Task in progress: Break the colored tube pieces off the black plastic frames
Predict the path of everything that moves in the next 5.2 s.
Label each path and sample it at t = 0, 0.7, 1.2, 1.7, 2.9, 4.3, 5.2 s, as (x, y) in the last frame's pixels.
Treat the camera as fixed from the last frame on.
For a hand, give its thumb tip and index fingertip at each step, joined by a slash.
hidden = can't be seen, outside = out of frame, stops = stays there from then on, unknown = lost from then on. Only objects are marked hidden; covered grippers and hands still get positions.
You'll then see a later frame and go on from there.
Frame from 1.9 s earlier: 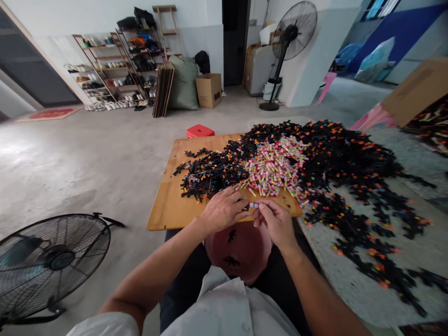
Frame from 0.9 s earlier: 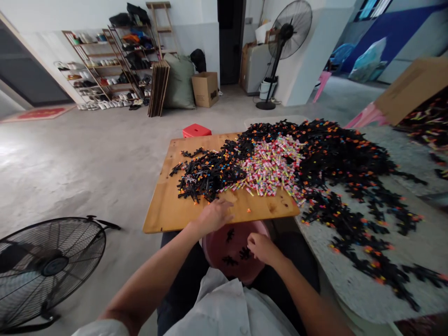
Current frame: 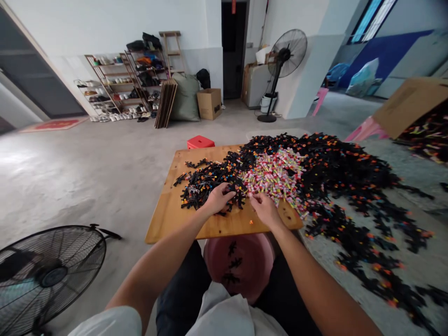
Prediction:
black plastic frame piece: (229, 189) (230, 200) (235, 211) (239, 212) hidden hidden hidden
pink and white tube: (251, 195) (247, 197) (249, 207) (249, 207) hidden hidden hidden
black plastic frame piece: hidden hidden hidden hidden (234, 199) (253, 208) (250, 216)
left hand: (234, 193)/(232, 192) (237, 207)/(237, 201) (243, 213)/(242, 214) (243, 214)/(240, 213) (236, 209)/(231, 195) (262, 213)/(260, 214) (254, 221)/(255, 214)
right hand: (249, 196)/(249, 200) (247, 198)/(246, 199) (251, 206)/(247, 204) (254, 207)/(248, 206) (261, 209)/(258, 209) unknown

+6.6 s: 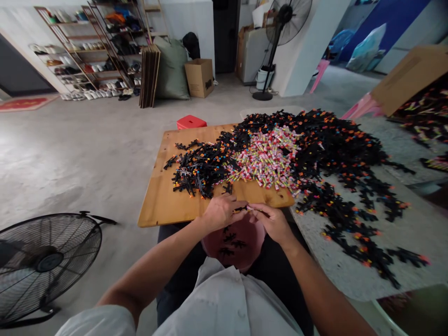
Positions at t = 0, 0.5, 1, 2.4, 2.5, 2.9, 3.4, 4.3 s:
black plastic frame piece: (227, 189) (227, 189) (228, 190) (218, 186) (218, 186) (222, 189) (223, 189) hidden
left hand: (245, 213)/(246, 206) (237, 227)/(237, 220) (231, 194)/(227, 191) (215, 172)/(222, 178) (214, 171)/(222, 177) (219, 171)/(227, 179) (221, 172)/(229, 182) (216, 185)/(215, 181)
right hand: (252, 211)/(247, 207) (241, 232)/(239, 231) (230, 249)/(233, 254) (231, 199)/(229, 200) (229, 200)/(227, 202) (232, 201)/(231, 204) (234, 202)/(234, 204) (240, 231)/(241, 236)

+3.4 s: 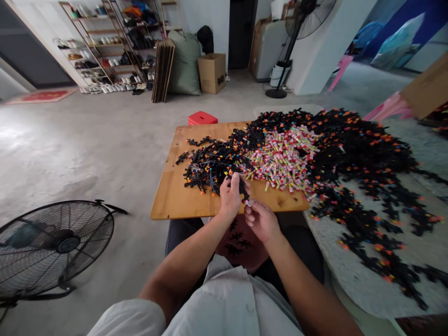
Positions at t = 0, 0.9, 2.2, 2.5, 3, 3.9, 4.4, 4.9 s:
black plastic frame piece: hidden hidden hidden hidden hidden (224, 196) (232, 192) (238, 195)
left hand: (238, 170)/(244, 181) (229, 183)/(228, 179) (241, 162)/(237, 167) (236, 161)/(232, 165) (231, 164)/(228, 167) (226, 198)/(228, 197) (235, 194)/(234, 193) (243, 199)/(243, 195)
right hand: (249, 202)/(248, 204) (250, 231)/(251, 237) (248, 188)/(247, 188) (250, 190)/(249, 191) (246, 192)/(246, 193) (261, 194)/(259, 197) (250, 182)/(250, 185) (250, 191)/(248, 191)

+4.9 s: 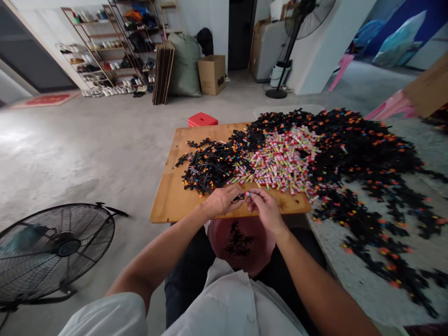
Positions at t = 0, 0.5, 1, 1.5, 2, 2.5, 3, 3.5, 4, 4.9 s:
black plastic frame piece: hidden hidden hidden hidden (245, 173) (244, 187) (246, 195) (243, 199) (248, 201) hidden
pink and white tube: hidden hidden hidden hidden (263, 184) (255, 191) (256, 195) (265, 194) (259, 200) hidden
left hand: (244, 202)/(243, 197) (246, 208)/(246, 206) (228, 183)/(233, 179) (250, 171)/(254, 167) (246, 176)/(249, 174) (252, 192)/(252, 191) (253, 200)/(255, 199) (252, 207)/(253, 203) (256, 206)/(257, 206) (245, 218)/(247, 216)
right hand: (251, 194)/(249, 194) (251, 204)/(248, 203) (257, 200)/(256, 205) (258, 186)/(258, 182) (259, 187)/(259, 186) (257, 192)/(254, 193) (257, 194)/(254, 197) (263, 193)/(260, 196) (262, 197)/(259, 201) (256, 222)/(255, 229)

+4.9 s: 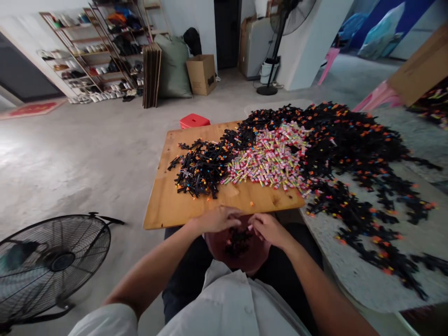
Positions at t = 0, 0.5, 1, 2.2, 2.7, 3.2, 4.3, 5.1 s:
black plastic frame piece: hidden (215, 189) (223, 192) (236, 196) (235, 195) (239, 200) hidden hidden
pink and white tube: hidden hidden (243, 181) (246, 193) (245, 192) (248, 196) hidden hidden
left hand: (239, 219)/(241, 216) (212, 188)/(218, 186) (226, 186)/(225, 184) (247, 205)/(244, 207) (246, 204)/(243, 206) (246, 207)/(239, 210) (235, 212)/(236, 209) (226, 200)/(230, 194)
right hand: (251, 222)/(250, 229) (251, 179)/(245, 176) (245, 181)/(244, 181) (249, 193)/(245, 192) (247, 193)/(244, 190) (252, 197)/(250, 194) (246, 236)/(244, 238) (238, 182)/(234, 179)

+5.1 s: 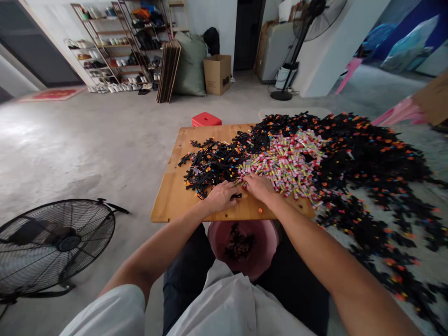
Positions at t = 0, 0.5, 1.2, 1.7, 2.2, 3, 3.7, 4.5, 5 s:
black plastic frame piece: (236, 196) (238, 193) (245, 197) (245, 201) (246, 203) hidden hidden hidden hidden
pink and white tube: hidden (250, 192) (255, 196) (255, 201) (255, 201) (251, 244) hidden hidden hidden
black plastic frame piece: hidden hidden hidden hidden hidden hidden (221, 198) (240, 202) (241, 206)
left hand: (234, 201)/(239, 196) (243, 194)/(248, 191) (252, 200)/(252, 202) (250, 204)/(250, 207) (253, 205)/(248, 208) unknown
right hand: (248, 185)/(244, 182) (256, 194)/(256, 194) (261, 194)/(258, 195) (258, 196)/(257, 199) (261, 197)/(257, 200) (253, 240)/(251, 242) (245, 176)/(244, 174) (249, 202)/(245, 200) (250, 205)/(246, 205)

